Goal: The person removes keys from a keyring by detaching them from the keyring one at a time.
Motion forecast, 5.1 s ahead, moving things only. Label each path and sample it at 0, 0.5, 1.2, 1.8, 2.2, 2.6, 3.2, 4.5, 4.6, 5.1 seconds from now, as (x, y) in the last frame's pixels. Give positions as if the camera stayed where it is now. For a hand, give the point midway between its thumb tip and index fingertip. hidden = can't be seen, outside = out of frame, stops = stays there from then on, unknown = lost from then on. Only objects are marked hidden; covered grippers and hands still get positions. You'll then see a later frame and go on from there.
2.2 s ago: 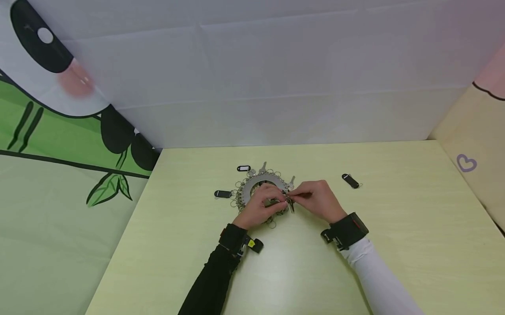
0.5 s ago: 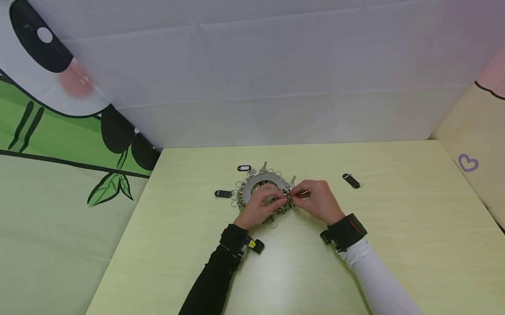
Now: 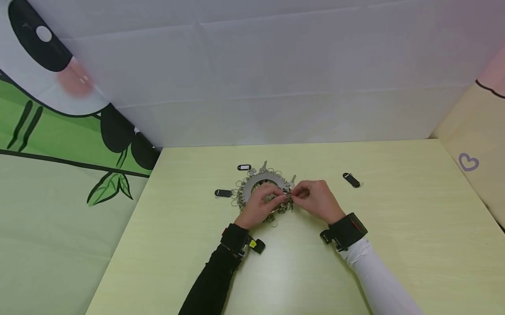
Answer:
right hand: (285, 197) (282, 198) (279, 195) (277, 195) (277, 196) (278, 197) (277, 200) (273, 209) stops

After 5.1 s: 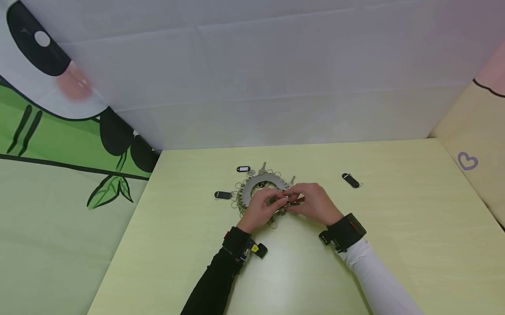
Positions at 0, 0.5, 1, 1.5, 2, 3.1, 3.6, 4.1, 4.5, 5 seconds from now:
large metal keyring disc with keys: (264, 196) (264, 196) (264, 195) (264, 196) (263, 195) (262, 197) (261, 194) (269, 190) (276, 191) (276, 191)
silver key with black tag: (296, 202) (296, 205) (333, 169) (366, 174) (373, 178) stops
right hand: (277, 202) (282, 198) (328, 173) (360, 174) (365, 179) (321, 180) (304, 190) (282, 204) (282, 206) (284, 208)

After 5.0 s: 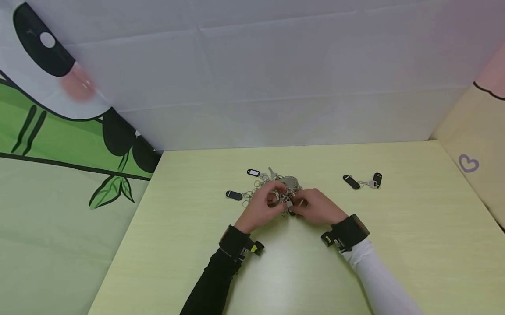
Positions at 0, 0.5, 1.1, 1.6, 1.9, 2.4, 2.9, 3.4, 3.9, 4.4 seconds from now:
large metal keyring disc with keys: (277, 192) (278, 191) (280, 195) (279, 199) (278, 203) (278, 203) (274, 202) (270, 203) (268, 203) (264, 205)
left hand: (280, 198) (281, 194) (277, 190) (281, 196) (280, 199) (280, 198) (291, 207) (284, 210) (287, 202) (291, 206)
right hand: (284, 209) (285, 202) (283, 195) (278, 194) (278, 196) (283, 195) (287, 198) (292, 198) (291, 192) (286, 197)

